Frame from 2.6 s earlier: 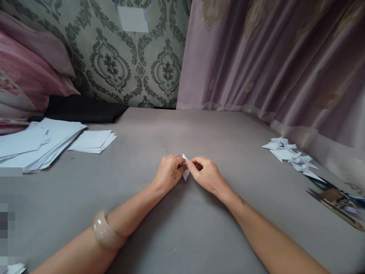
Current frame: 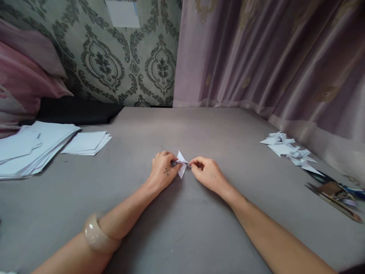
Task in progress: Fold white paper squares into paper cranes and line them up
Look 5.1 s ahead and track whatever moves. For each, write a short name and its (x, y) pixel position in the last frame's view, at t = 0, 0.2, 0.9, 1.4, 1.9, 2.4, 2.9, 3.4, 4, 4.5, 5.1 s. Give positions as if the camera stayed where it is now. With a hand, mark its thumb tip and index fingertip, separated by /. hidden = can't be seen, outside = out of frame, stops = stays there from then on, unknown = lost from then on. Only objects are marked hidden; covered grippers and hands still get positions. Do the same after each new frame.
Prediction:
white paper crane: (182, 164) (178, 160) (179, 161) (178, 159) (173, 155) (174, 155) (203, 126) (215, 119) stops
left hand: (179, 163)/(179, 163) (176, 158)/(174, 161) (175, 161)/(174, 162) (169, 154)/(174, 160) (163, 155)/(167, 154) (160, 153)/(164, 151) (162, 153)/(165, 153) (162, 153)/(166, 155) (162, 153)/(166, 155) (165, 156)/(169, 157) (93, 143)/(88, 136)
right hand: (194, 166)/(189, 166) (193, 166)/(189, 166) (192, 166)/(186, 166) (185, 168)/(179, 165) (174, 160)/(176, 160) (177, 155)/(179, 157) (205, 127)/(205, 130) (215, 119)/(219, 121) (216, 125)/(218, 124) (192, 167)/(188, 162) (189, 165)/(185, 164)

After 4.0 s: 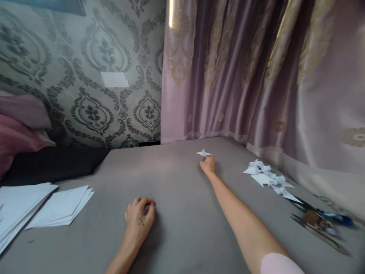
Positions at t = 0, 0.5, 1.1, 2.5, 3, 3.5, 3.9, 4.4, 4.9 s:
white paper square: (60, 205) (60, 205) (60, 205) (67, 197) (56, 181) (165, 218) (164, 227) (165, 218) (164, 217)
left hand: (150, 204)/(154, 204) (154, 210)/(158, 208) (71, 207)/(66, 198) (73, 202)/(63, 197) (60, 185)/(67, 180) (158, 212)/(159, 207) (157, 217)/(156, 210) (155, 222)/(150, 232) (151, 223)/(150, 216)
right hand: (202, 160)/(203, 159) (182, 218)/(178, 212) (179, 216)/(175, 215) (177, 216)/(175, 215) (178, 216)/(174, 216) (184, 218)/(179, 197) (183, 226)/(173, 228) (176, 215)/(180, 222) (179, 214)/(183, 217)

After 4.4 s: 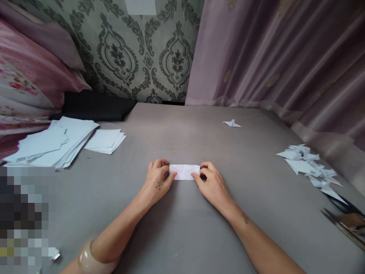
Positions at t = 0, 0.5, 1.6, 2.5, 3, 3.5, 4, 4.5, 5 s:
white paper square: (184, 172) (184, 171) (190, 179) (188, 171) (189, 171) (189, 173) (191, 173) (192, 180) (189, 177)
left hand: (175, 173)/(171, 179) (172, 172)/(171, 167) (182, 174)/(183, 175) (181, 173)/(179, 176) (178, 180)/(187, 176) (183, 176)/(181, 170) (185, 179)/(186, 178) (185, 182)/(184, 182) (181, 175)/(180, 177)
right hand: (194, 173)/(197, 179) (197, 173)/(201, 176) (199, 184)/(188, 177) (193, 174)/(197, 179) (198, 179)/(186, 174) (198, 181)/(194, 179) (197, 181)/(192, 170) (197, 183)/(195, 186) (195, 177)/(196, 181)

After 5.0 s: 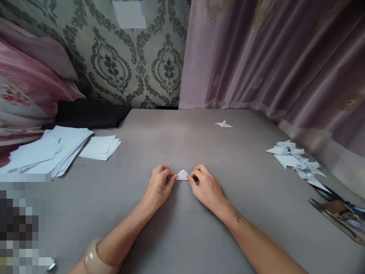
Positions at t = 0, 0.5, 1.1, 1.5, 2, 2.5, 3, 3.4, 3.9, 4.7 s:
white paper square: (182, 176) (182, 176) (185, 175) (189, 176) (191, 180) (190, 180) (188, 182) (189, 175) (190, 182) (190, 180)
left hand: (176, 176)/(175, 178) (174, 176)/(173, 177) (177, 177)/(180, 177) (179, 178)/(182, 180) (181, 187)/(189, 181) (189, 188)/(188, 176) (191, 189)/(189, 178) (188, 187)/(193, 175) (188, 189)/(194, 173) (187, 181)/(186, 181)
right hand: (190, 177)/(191, 180) (190, 177)/(194, 180) (199, 181)/(194, 178) (196, 173)/(192, 175) (196, 175)/(193, 180) (191, 179)/(192, 168) (189, 182)/(189, 173) (190, 178)/(190, 173) (194, 172)/(193, 171) (184, 181)/(187, 177)

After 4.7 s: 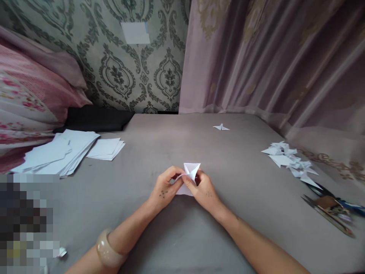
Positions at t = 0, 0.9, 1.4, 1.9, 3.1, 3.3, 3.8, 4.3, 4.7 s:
white paper square: (189, 176) (180, 170) (182, 170) (182, 165) (181, 165) (182, 165) (183, 164) (184, 165) (187, 164)
left hand: (186, 177)/(185, 177) (170, 171)/(171, 157) (185, 186)/(185, 176) (181, 176)/(182, 177) (178, 175)/(175, 175) (172, 172)/(177, 173) (179, 175)/(179, 175) (178, 171)/(180, 160) (183, 174)/(186, 175)
right hand: (183, 177)/(186, 174) (190, 175)/(186, 169) (192, 181)/(187, 168) (194, 176)/(190, 178) (195, 178)/(186, 178) (197, 180)/(185, 176) (197, 180)/(185, 175) (196, 180)/(184, 176) (199, 180)/(186, 179)

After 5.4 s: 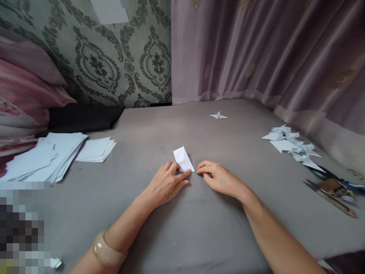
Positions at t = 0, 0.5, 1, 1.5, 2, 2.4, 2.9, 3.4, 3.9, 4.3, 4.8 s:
left hand: (187, 182)/(192, 171) (187, 180)/(188, 174) (182, 176)/(183, 175) (175, 174)/(179, 174) (181, 172)/(179, 175) (182, 171)/(180, 171) (170, 168)/(172, 160) (181, 173)/(184, 172) (181, 177)/(189, 174) (179, 179)/(193, 173) (173, 168)/(171, 157)
right hand: (207, 174)/(195, 176) (192, 166)/(190, 162) (186, 168)/(186, 167) (191, 171)/(188, 173) (193, 171)/(192, 174) (199, 172)/(193, 172) (197, 178)/(185, 176) (199, 181)/(186, 182) (208, 178)/(196, 182) (203, 171)/(195, 171) (195, 168)/(189, 169)

